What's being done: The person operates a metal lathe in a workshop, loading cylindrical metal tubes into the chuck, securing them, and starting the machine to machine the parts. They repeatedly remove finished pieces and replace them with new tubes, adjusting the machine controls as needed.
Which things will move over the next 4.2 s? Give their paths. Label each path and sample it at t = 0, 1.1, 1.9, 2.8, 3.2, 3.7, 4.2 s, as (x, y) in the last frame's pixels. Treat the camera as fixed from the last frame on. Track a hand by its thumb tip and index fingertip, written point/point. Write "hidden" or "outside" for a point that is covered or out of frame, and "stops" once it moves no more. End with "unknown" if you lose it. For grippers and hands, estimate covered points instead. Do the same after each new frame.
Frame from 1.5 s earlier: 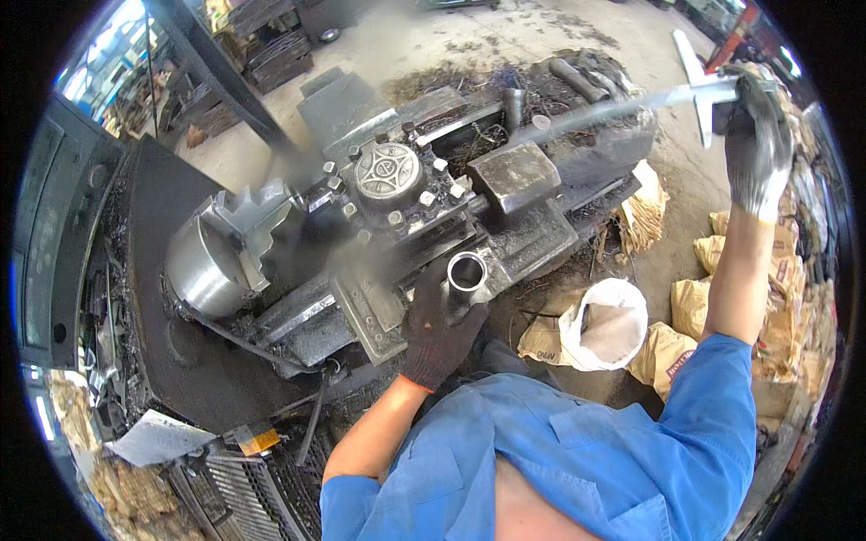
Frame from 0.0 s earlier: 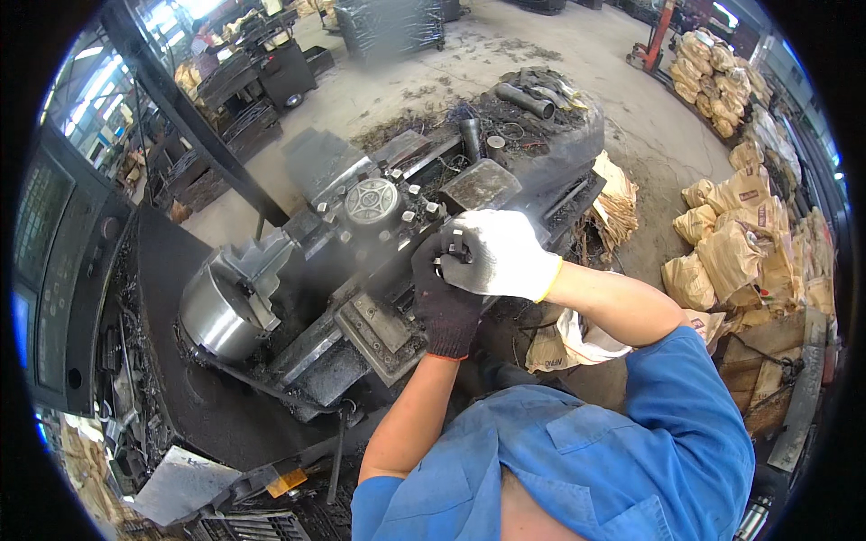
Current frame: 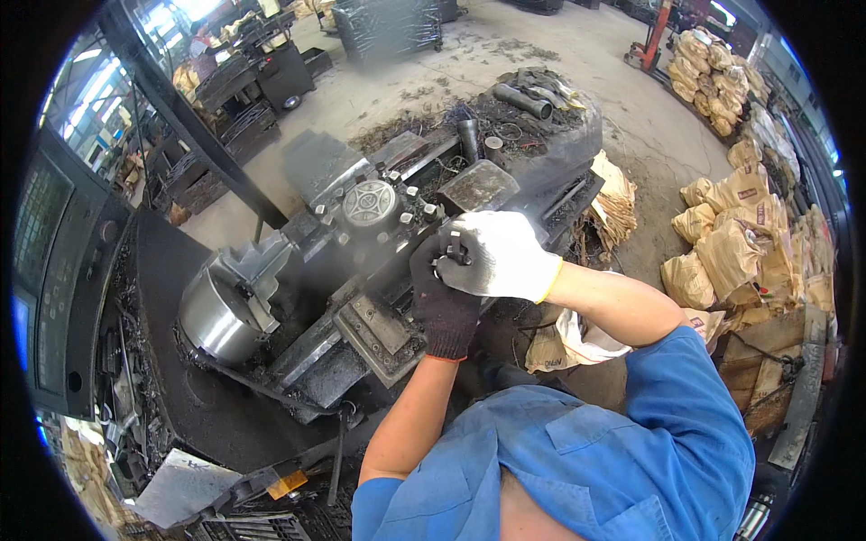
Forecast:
steel depth gauge caliper: (455, 241) (453, 240) (441, 247) (438, 245) (516, 191) (544, 171) (531, 174)
steel tube: (447, 270) (447, 275) (442, 265) (435, 273) (470, 276) (470, 285) (470, 285)
left hand: (480, 260)/(443, 238) (482, 263)/(439, 241) (488, 273)/(440, 242) (466, 265)/(423, 238) (470, 257)/(434, 222) (441, 186)/(434, 173) (440, 189)/(430, 182)
right hand: (444, 266)/(458, 248) (450, 250)/(462, 238) (439, 268)/(450, 253) (440, 268)/(450, 252) (537, 194)/(547, 191) (578, 162)/(558, 147) (566, 168)/(544, 154)

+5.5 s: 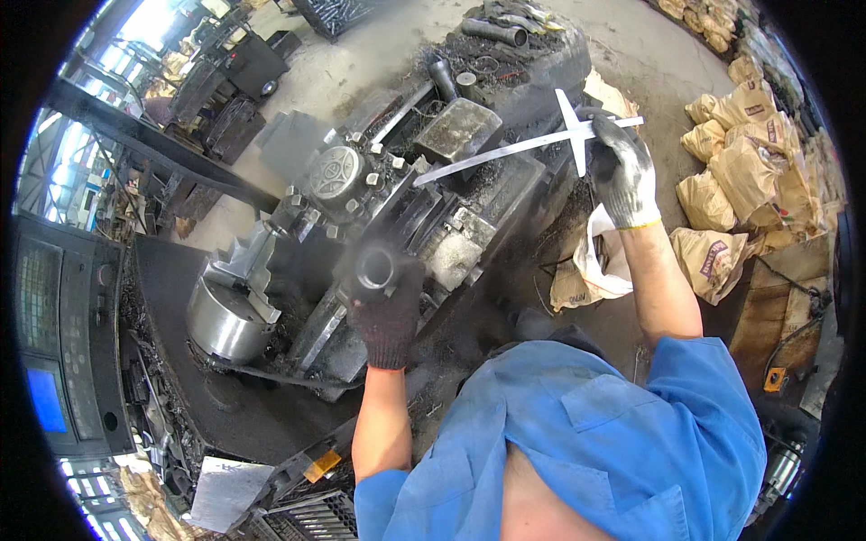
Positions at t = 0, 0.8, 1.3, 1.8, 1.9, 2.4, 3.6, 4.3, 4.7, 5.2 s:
steel depth gauge caliper: (548, 139) (568, 126) (545, 132) (544, 109) (549, 104) (551, 83) (431, 194) (433, 189) (423, 179) (425, 183)
steel tube: (376, 270) (439, 238) (466, 233) (423, 287) (416, 274) (436, 234) (435, 222) stops
left hand: (416, 269)/(390, 250) (463, 242)/(440, 229) (453, 232)/(440, 207) (406, 306)/(382, 247) (449, 279)/(408, 241) (464, 239)/(440, 221) (468, 207)/(416, 178) (475, 208)/(428, 184) stops
right hand: (600, 125)/(581, 112) (621, 117)/(605, 112) (588, 143)/(581, 130) (584, 109)/(577, 91) (594, 101)/(590, 86) (610, 64)/(588, 48) (431, 212)/(447, 197) (424, 212)/(437, 194) (418, 191)/(435, 180) (423, 191)/(440, 178)

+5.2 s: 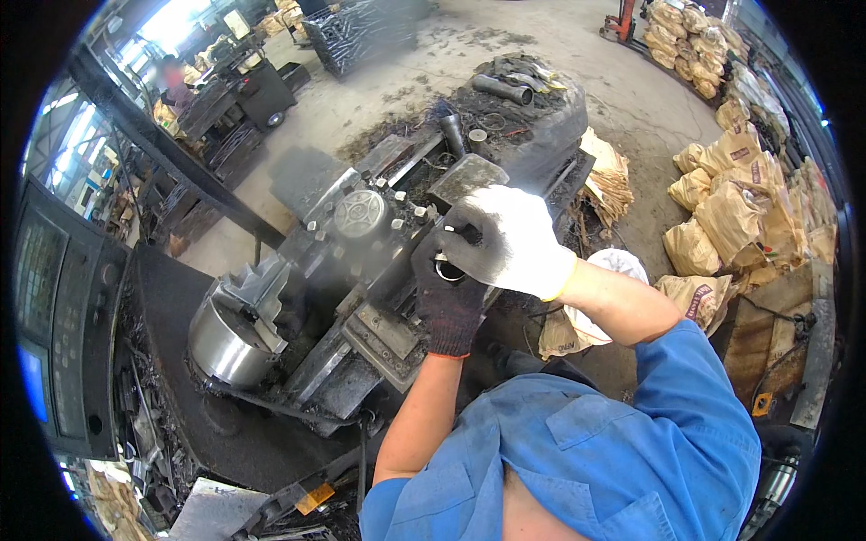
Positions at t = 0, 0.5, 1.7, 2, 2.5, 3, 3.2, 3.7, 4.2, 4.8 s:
steel depth gauge caliper: (448, 233) (430, 237) (425, 234) (423, 236) (424, 243) (527, 165) (526, 161) (519, 170) (513, 172) (509, 176)
steel tube: (451, 269) (438, 276) (432, 270) (434, 272) (442, 271) (454, 280) stops
left hand: (488, 258)/(438, 232) (479, 260)/(429, 241) (444, 257)/(428, 239) (458, 261)/(424, 239) (461, 256)/(411, 230) (456, 201)/(443, 186) (453, 185)/(443, 174) (447, 193)/(436, 184) (454, 191)/(432, 189) (444, 196)/(431, 189)
right hand: (446, 240)/(461, 229) (439, 245)/(453, 234) (431, 261)/(441, 244) (428, 259)/(437, 241) (442, 261)/(450, 246) (593, 142)/(568, 128) (588, 145)/(566, 128) (579, 154)/(558, 138) (568, 153)/(548, 142) (568, 159)/(542, 148)

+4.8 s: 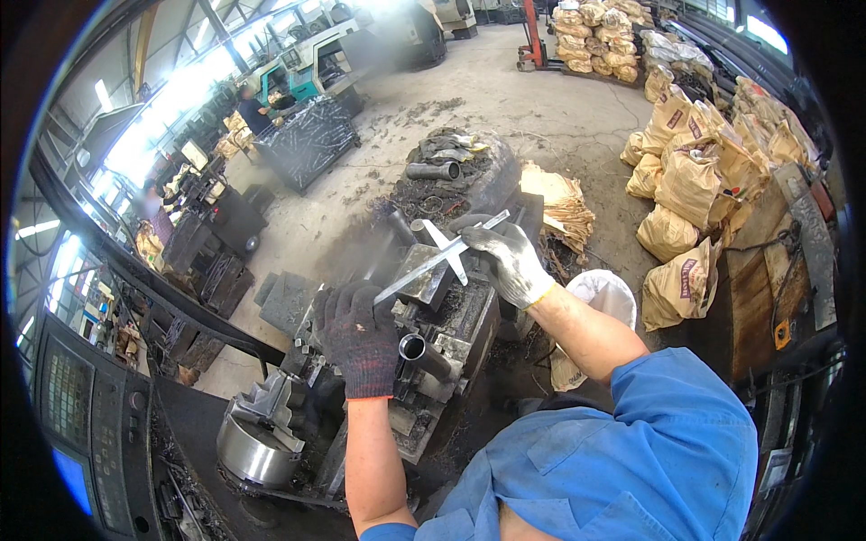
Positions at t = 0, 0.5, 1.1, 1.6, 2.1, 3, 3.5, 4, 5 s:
steel depth gauge caliper: (441, 257) (439, 260) (441, 262) (450, 202) (465, 145) (447, 148) (447, 148) (447, 148) hidden
steel tube: (424, 356) (424, 356) (424, 356) (424, 356) (422, 378) (432, 363) (593, 348) (593, 327) hidden
left hand: (385, 294)/(375, 292) (389, 294)/(376, 299) (389, 302)/(380, 299) (374, 330)/(334, 305) (436, 406)/(413, 397) (456, 362)/(437, 354) (508, 399)/(502, 391) (523, 416)/(517, 410) (724, 347)/(717, 351)
right hand: (471, 230)/(451, 227) (469, 233)/(451, 230) (470, 237)/(452, 236) (507, 191)/(497, 193) (482, 151)/(480, 148) (494, 298)/(467, 268) (588, 356)/(592, 361) (619, 383)/(620, 383) (716, 521)/(721, 510)

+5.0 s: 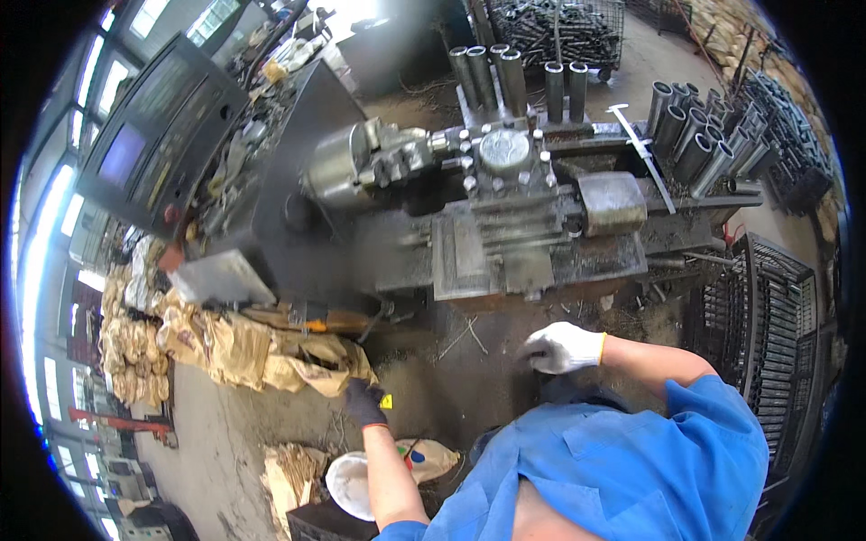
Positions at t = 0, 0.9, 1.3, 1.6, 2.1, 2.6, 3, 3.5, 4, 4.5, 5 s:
steel tube: (436, 141) (436, 141) (436, 141) (436, 141) (436, 141) (436, 141) (436, 141) (436, 141) (489, 153) (490, 123) (490, 123)
steel tube: (514, 83) (514, 83) (514, 83) (516, 81) (520, 83) (357, 139) (430, 233) (452, 234) (452, 234) (457, 245) (453, 111)
left hand: (350, 377)/(358, 377) (342, 315)/(343, 316) (369, 189)/(343, 145) (360, 166)/(359, 128) (439, 133)/(428, 105) (389, 142)/(375, 134) (466, 240)/(457, 232) (430, 204)/(415, 170) (440, 157)/(437, 136) (484, 259)/(473, 232) (398, 213)/(385, 206)
right hand: (535, 365)/(519, 361) (504, 111)/(488, 97) (632, 146)/(627, 139) (510, 69)/(512, 61) (515, 74)/(523, 66) (451, 68)/(447, 63) (451, 38)/(438, 61) (455, 134)/(464, 131) (523, 151)/(523, 158) (476, 106)/(471, 96) (499, 111)/(493, 96)

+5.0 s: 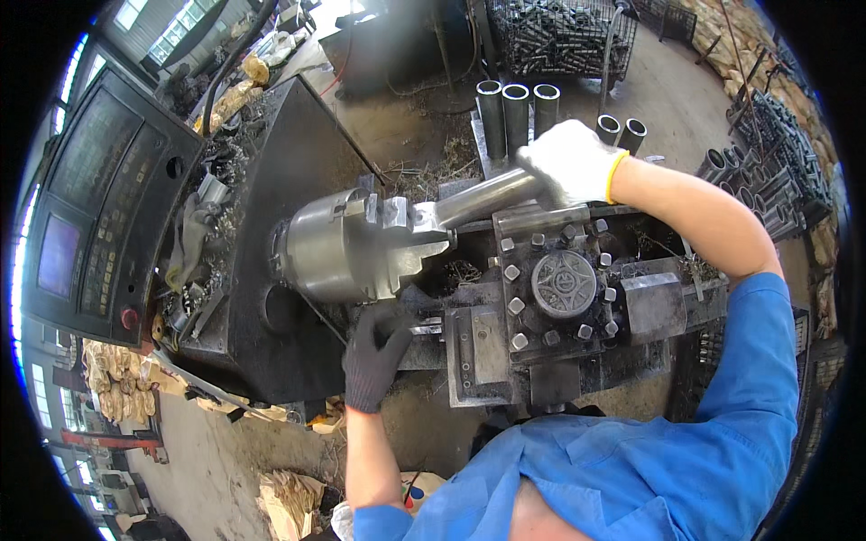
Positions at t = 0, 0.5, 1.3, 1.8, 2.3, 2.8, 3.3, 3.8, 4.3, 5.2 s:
steel tube: (539, 218) (540, 213) (542, 208) (692, 161) (689, 404) (515, 460) outside hidden outside outside
steel tube: (487, 197) (488, 226) (466, 221) (466, 221) (466, 221) (466, 221) hidden hidden hidden hidden
left hand: (408, 327)/(389, 307) (304, 436)/(316, 429) (301, 431)/(306, 431) (173, 280)/(142, 269) (256, 381)/(238, 373) (469, 500)/(457, 492) outside outside outside outside
right hand: (546, 198)/(538, 171) (516, 242)/(514, 224) (576, 216)/(571, 202) (678, 168)/(690, 145) (659, 434)/(676, 385) (515, 487)/(500, 470) outside unknown

